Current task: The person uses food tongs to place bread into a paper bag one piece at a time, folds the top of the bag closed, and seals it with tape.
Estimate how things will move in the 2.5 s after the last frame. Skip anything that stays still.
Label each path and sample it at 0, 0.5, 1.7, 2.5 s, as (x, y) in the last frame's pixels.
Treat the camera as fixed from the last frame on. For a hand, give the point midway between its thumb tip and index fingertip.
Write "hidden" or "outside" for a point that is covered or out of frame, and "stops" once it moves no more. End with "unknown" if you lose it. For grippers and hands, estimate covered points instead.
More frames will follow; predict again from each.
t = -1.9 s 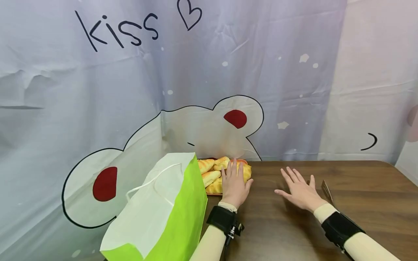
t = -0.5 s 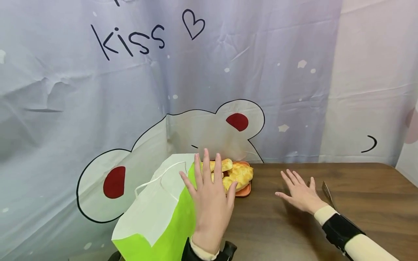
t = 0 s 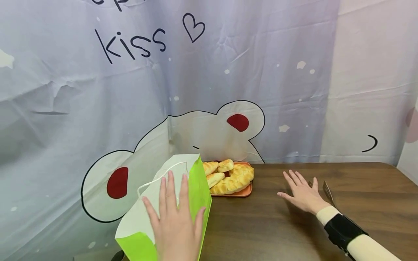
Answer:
green paper bag: (189, 199) (189, 199) (159, 213) (158, 214)
orange tray of bread: (221, 180) (221, 180) (221, 180) (206, 173)
left hand: (196, 192) (166, 215) (129, 237) (97, 226)

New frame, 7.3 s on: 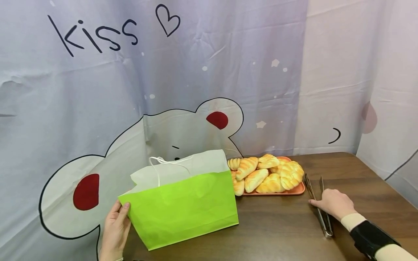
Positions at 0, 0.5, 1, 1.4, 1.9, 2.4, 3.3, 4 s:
metal food tongs: (321, 209) (328, 206) (332, 184) (335, 180) (334, 178) (342, 192) (334, 200) (330, 198)
right hand: (320, 205) (328, 203) (340, 189) (343, 186) (341, 185) (339, 193) (330, 198) (327, 197)

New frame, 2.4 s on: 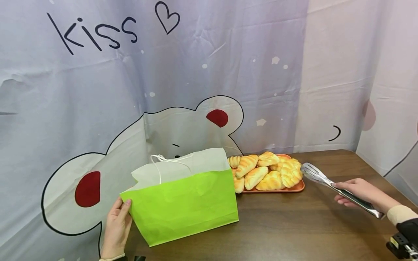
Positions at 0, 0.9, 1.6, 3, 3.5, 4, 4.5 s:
metal food tongs: (341, 190) (333, 198) (329, 196) (304, 163) (277, 151) (256, 158) (250, 164)
large yellow croissant: (291, 172) (291, 172) (291, 168) (265, 134) (237, 123) (214, 131) (208, 139)
right hand: (338, 191) (329, 196) (326, 194) (300, 161) (274, 151) (254, 160) (250, 166)

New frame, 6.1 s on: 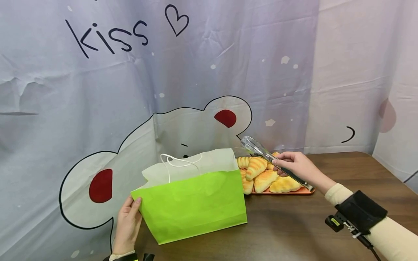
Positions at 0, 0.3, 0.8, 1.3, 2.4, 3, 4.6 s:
metal food tongs: (277, 163) (284, 165) (288, 170) (288, 181) (285, 183) (287, 181) (253, 162)
striped croissant: (256, 167) (256, 167) (256, 167) (256, 167) (255, 166) (256, 161) (218, 138)
right hand: (275, 163) (281, 164) (285, 171) (284, 181) (281, 183) (283, 179) (259, 172)

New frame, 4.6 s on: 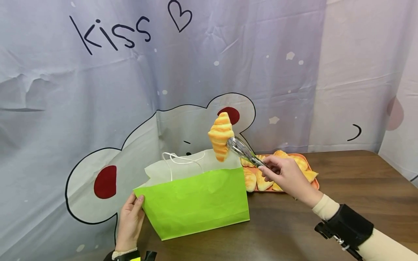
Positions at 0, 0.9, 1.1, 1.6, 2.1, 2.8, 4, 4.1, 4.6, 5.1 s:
metal food tongs: (256, 160) (257, 163) (257, 163) (265, 162) (285, 167) (304, 172) (308, 181) (307, 181) (307, 180) (308, 174)
striped croissant: (221, 136) (215, 162) hidden hidden hidden hidden hidden hidden hidden hidden
right hand: (262, 171) (262, 173) (262, 173) (268, 169) (283, 167) (302, 171) (308, 181) (307, 181) (307, 178) (308, 171)

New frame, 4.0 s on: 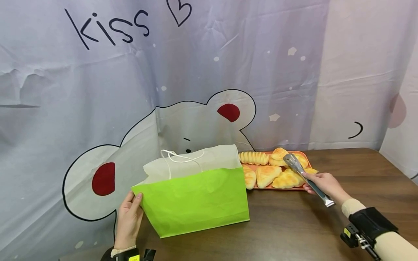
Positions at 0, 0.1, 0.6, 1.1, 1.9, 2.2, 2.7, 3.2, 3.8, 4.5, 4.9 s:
metal food tongs: (308, 179) (307, 179) (307, 178) (309, 172) (288, 162) (279, 164) (270, 174) (267, 175) (265, 174) (281, 169) (296, 171)
triangular pastry: (280, 157) (280, 157) (280, 155) (280, 146) (250, 130) (235, 128) (222, 140) (219, 145) (216, 159) hidden hidden
right hand: (308, 179) (307, 179) (308, 177) (308, 170) (285, 160) (276, 163) (268, 174) (267, 178) (266, 178) (280, 169) (294, 170)

